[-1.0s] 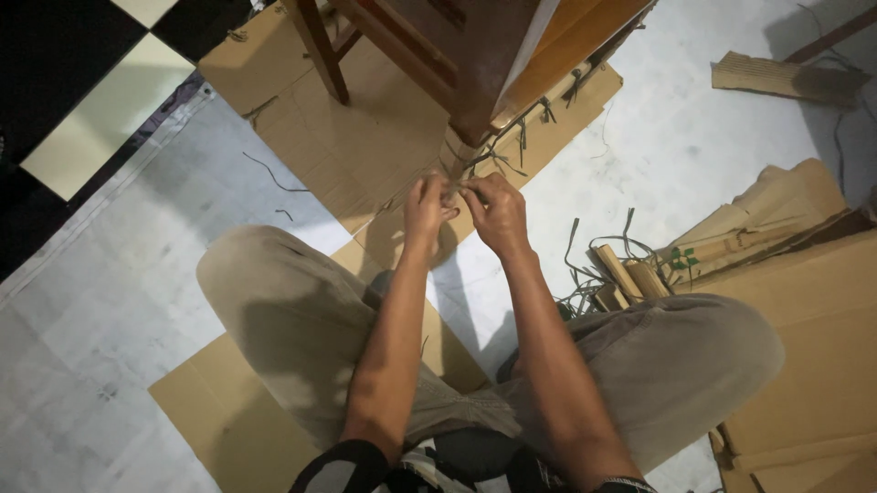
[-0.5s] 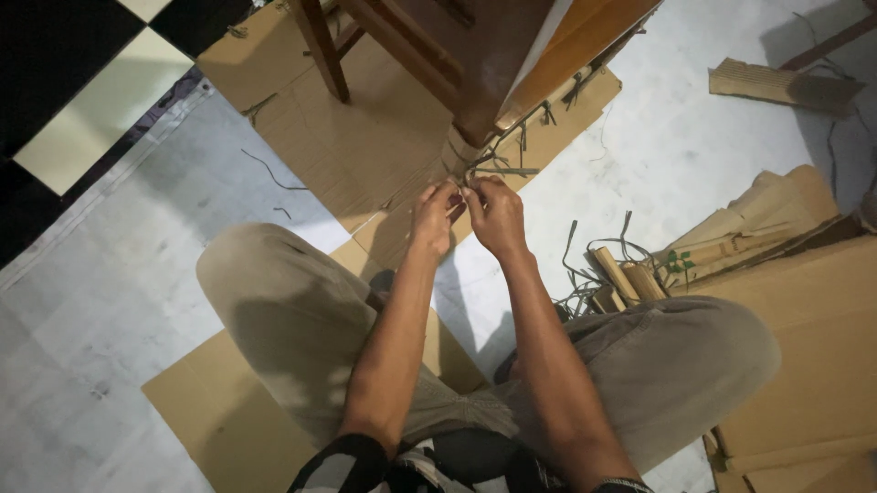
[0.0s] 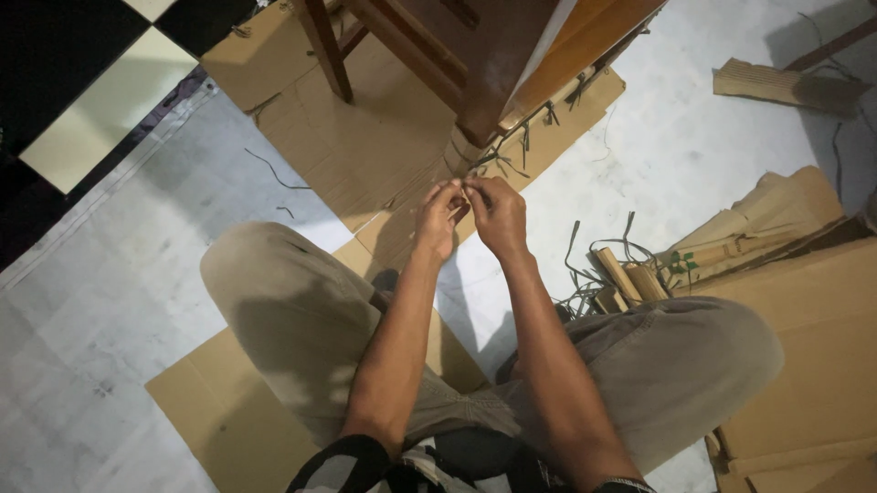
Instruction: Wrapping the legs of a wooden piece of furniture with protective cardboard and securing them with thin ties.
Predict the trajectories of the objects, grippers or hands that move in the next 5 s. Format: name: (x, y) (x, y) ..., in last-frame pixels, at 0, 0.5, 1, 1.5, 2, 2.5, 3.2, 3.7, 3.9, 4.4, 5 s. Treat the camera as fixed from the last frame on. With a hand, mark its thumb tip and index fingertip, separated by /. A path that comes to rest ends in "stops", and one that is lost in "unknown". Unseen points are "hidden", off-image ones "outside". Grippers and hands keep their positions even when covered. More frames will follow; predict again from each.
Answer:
left hand: (459, 182)/(455, 186) (472, 196)/(466, 184) (463, 200)/(463, 203) (438, 182)/(441, 185) (436, 177)/(437, 180) (463, 190)/(464, 192) (435, 179)/(453, 181) (459, 181)/(460, 187) stops
right hand: (468, 191)/(468, 187) (471, 195)/(468, 187) (478, 194)/(476, 186) (486, 189)/(485, 183) (490, 185)/(489, 182) (476, 188)/(471, 180) (470, 192)/(466, 183) (469, 191)/(469, 183) (470, 185)/(477, 179) (471, 188)/(469, 181) (470, 191)/(463, 183)

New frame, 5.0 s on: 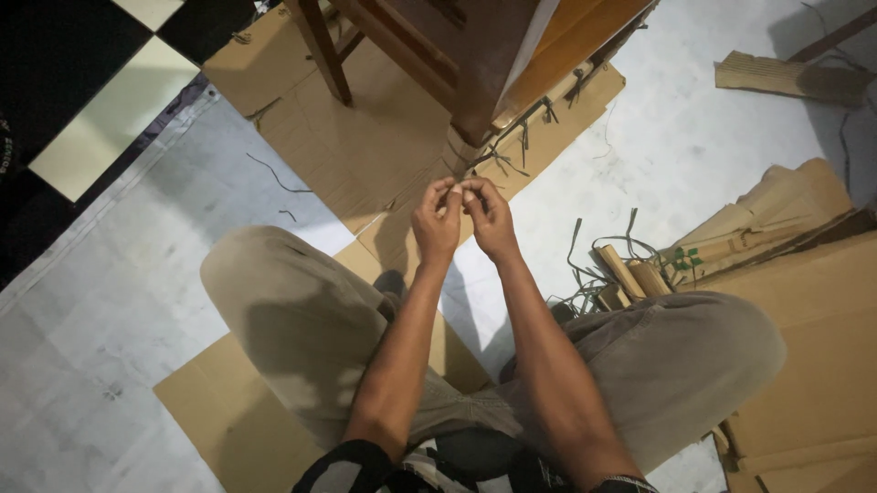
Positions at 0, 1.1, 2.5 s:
left hand: (456, 188)/(454, 184) (435, 177)/(432, 184) (468, 204)/(466, 203)
right hand: (466, 194)/(459, 185) (485, 180)/(493, 175) (543, 183)/(543, 173)

